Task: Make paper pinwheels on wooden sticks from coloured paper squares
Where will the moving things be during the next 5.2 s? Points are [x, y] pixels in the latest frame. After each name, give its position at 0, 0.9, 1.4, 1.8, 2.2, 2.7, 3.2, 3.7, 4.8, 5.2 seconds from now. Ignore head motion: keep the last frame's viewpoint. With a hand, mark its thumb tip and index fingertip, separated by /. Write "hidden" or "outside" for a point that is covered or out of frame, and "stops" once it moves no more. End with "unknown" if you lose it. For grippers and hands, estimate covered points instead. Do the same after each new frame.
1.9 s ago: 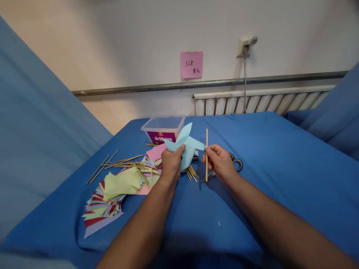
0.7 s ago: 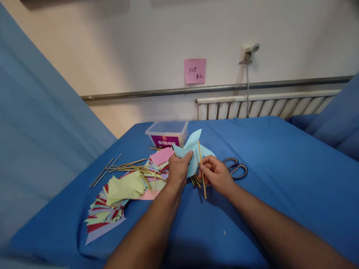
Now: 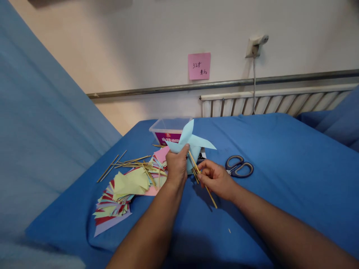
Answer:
light blue paper pinwheel: [188, 145] [197, 147] [184, 143] [185, 142] [188, 144] [200, 149] [202, 148] stops
thin wooden stick: [203, 179] [212, 182] [204, 167] [229, 168] [232, 171] [216, 176] [217, 176] [215, 173] [210, 172] [211, 172]
left hand: [189, 145]/[186, 145] [199, 148]/[195, 147] [185, 143]/[182, 142] [187, 143]/[183, 143] [190, 145]/[186, 145] [202, 151]/[197, 157] [205, 152]/[200, 156] [208, 155]/[202, 157] stops
right hand: [196, 176]/[197, 173] [200, 166]/[203, 166] [200, 175]/[202, 181] [217, 178]/[206, 178] [219, 153]/[207, 157] [205, 159]/[206, 162] [207, 157]/[207, 161] [208, 156]/[209, 161] [207, 158]/[209, 161] [206, 158]/[209, 161]

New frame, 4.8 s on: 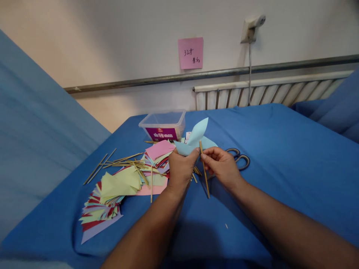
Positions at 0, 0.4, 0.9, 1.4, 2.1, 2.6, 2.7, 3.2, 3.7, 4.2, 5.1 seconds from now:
light blue paper pinwheel: [196, 143] [196, 143] [196, 142] [197, 142] [197, 142] [196, 142] [196, 142] [197, 142] [197, 142] [198, 142] [190, 139]
thin wooden stick: [205, 169] [205, 169] [204, 169] [203, 168] [202, 168] [203, 167] [203, 167] [203, 167] [204, 167] [205, 165] [196, 163]
left hand: [201, 149]/[194, 152] [201, 149]/[195, 153] [200, 148]/[194, 152] [201, 148]/[194, 151] [199, 147]/[193, 150] [199, 147]/[193, 150] [199, 147]/[193, 150] [199, 148]/[193, 152] [199, 148]/[192, 150] [203, 149]/[195, 145] [194, 145]/[189, 145]
right hand: [200, 154]/[203, 157] [200, 154]/[203, 157] [201, 154]/[203, 157] [201, 154]/[202, 157] [201, 155]/[202, 157] [201, 155]/[202, 157] [201, 155]/[202, 157] [200, 155]/[203, 158] [200, 154]/[204, 159] [201, 152]/[205, 158] [194, 163]/[196, 165]

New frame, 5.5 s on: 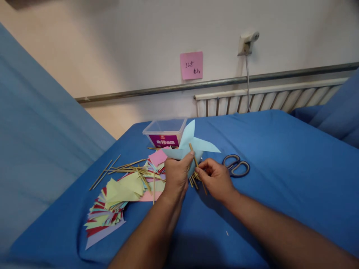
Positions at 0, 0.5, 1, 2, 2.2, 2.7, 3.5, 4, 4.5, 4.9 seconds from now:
light blue paper pinwheel: [191, 146] [188, 144] [203, 136] [190, 148] [189, 149] [195, 154] [198, 157] stops
thin wooden stick: [198, 169] [197, 165] [204, 164] [195, 177] [192, 178] [194, 184] [196, 187] [195, 188] [191, 186] [192, 187]
left hand: [195, 153]/[189, 151] [194, 150]/[190, 149] [179, 147]/[177, 142] [193, 150]/[192, 154] [191, 150]/[189, 152] [197, 153]/[195, 152] [199, 155]/[199, 154] [201, 156]/[201, 155] [202, 156]/[197, 151] [203, 156]/[200, 148]
right hand: [197, 169]/[198, 172] [197, 169]/[198, 172] [201, 160]/[203, 163] [192, 173]/[193, 177] [192, 171]/[194, 174] [207, 155]/[208, 156] [205, 156]/[207, 159] [215, 148]/[213, 156] [217, 150]/[212, 141] [209, 156]/[204, 150]

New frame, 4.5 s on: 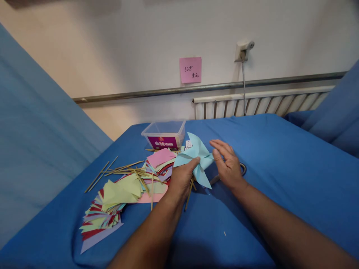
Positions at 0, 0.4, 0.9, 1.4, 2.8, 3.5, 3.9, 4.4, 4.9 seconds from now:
light blue paper pinwheel: [198, 158] [199, 159] [198, 157] [204, 161] [198, 156] [200, 155] [200, 155] [197, 155] [205, 162]
thin wooden stick: [190, 187] [190, 188] hidden hidden hidden hidden hidden [196, 181] [203, 187]
left hand: [201, 157]/[196, 152] [202, 157]/[198, 150] [201, 157]/[199, 156] [207, 163]/[206, 163] [200, 156]/[195, 151] [204, 157]/[197, 149] [204, 156]/[199, 149] [200, 155]/[196, 148] [208, 161]/[207, 155]
right hand: [215, 151]/[210, 142] [208, 157]/[203, 152] [209, 159]/[206, 146] [208, 163]/[207, 162] [207, 157]/[205, 156] [209, 156]/[206, 155] [211, 155]/[207, 154] [210, 158]/[211, 147] [211, 158]/[209, 154]

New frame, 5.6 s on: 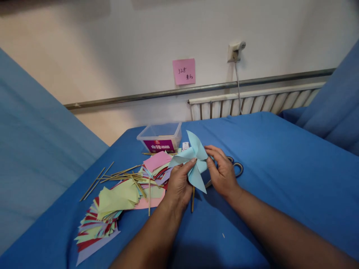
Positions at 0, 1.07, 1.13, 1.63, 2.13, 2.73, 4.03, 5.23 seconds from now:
light blue paper pinwheel: [195, 159] [189, 159] [189, 159] [184, 156] [184, 156] [184, 149] [186, 145] [178, 151]
thin wooden stick: [194, 189] [188, 186] [187, 186] [189, 184] [189, 184] [192, 176] [193, 173] [187, 176]
left hand: [198, 160]/[196, 155] [191, 158]/[190, 156] [191, 157]/[190, 156] [184, 154]/[184, 157] unknown
right hand: [209, 159]/[203, 151] [192, 178]/[195, 179] [193, 177]/[195, 179] [183, 192]/[187, 188] [183, 190]/[189, 190] [188, 179]/[191, 181] [190, 175]/[194, 181] [188, 181]/[194, 186]

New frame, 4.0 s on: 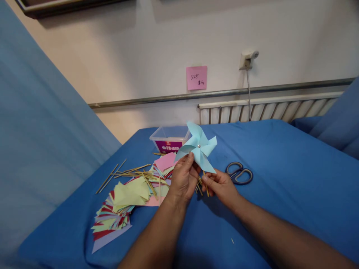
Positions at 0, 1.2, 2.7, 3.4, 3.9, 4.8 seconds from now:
light blue paper pinwheel: [199, 146] [191, 152] [200, 160] [204, 154] [200, 151] [200, 147]
thin wooden stick: [204, 174] [197, 176] [197, 190] [200, 183] [201, 178] [203, 176]
left hand: [195, 153]/[197, 151] [193, 153]/[190, 152] [201, 159]/[200, 157] [198, 157]/[201, 156] [201, 158]/[199, 157] [189, 154]/[185, 155]
right hand: [202, 176]/[204, 182] [199, 181]/[204, 187] [194, 195]/[196, 195] [197, 183]/[199, 185] [197, 180]/[200, 183] [200, 177]/[203, 181]

